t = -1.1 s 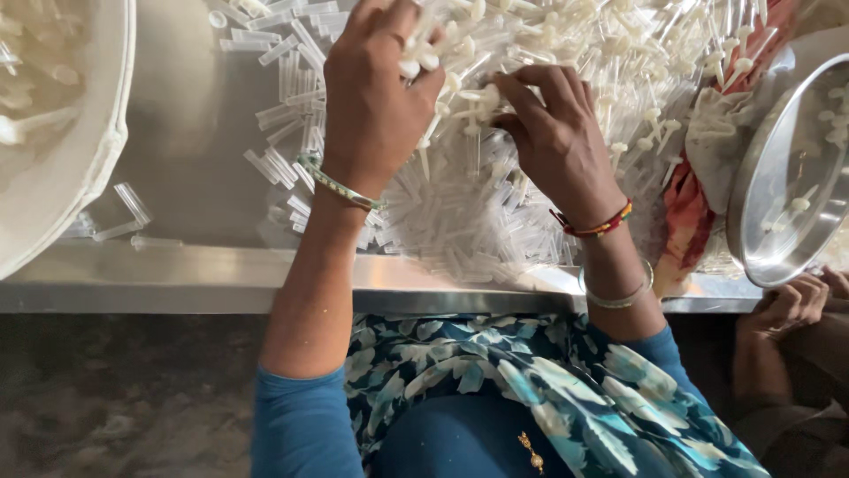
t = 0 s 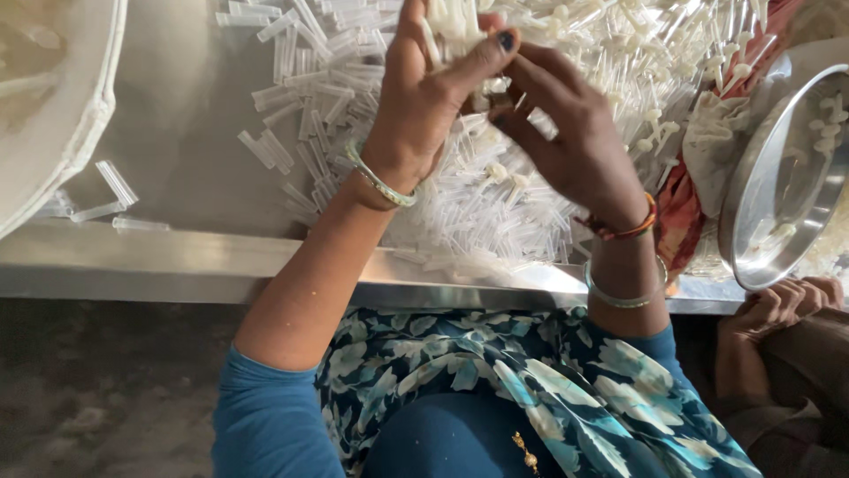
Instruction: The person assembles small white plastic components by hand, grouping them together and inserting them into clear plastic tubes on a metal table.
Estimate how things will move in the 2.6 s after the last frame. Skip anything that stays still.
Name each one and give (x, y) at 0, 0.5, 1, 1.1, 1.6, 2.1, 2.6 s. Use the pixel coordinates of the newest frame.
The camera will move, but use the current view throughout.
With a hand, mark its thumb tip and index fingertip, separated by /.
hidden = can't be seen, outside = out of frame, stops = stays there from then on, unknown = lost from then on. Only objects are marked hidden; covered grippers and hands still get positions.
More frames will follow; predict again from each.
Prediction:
bunch of white plastic applicator pins: (454, 29) (455, 36) (459, 40) (457, 40) (502, 51) (427, 25) (450, 37)
left hand: (497, 48)/outside (485, 55)/outside (485, 59)/(467, 18) (494, 58)/(493, 30) (537, 107)/(533, 66) (474, 36)/(459, 30) (482, 33)/(461, 30)
right hand: (489, 115)/(490, 59) (488, 93)/(503, 71) (465, 120)/(513, 64) (466, 125)/(515, 58) (581, 97)/outside (479, 149)/(486, 127) (517, 101)/(517, 83)

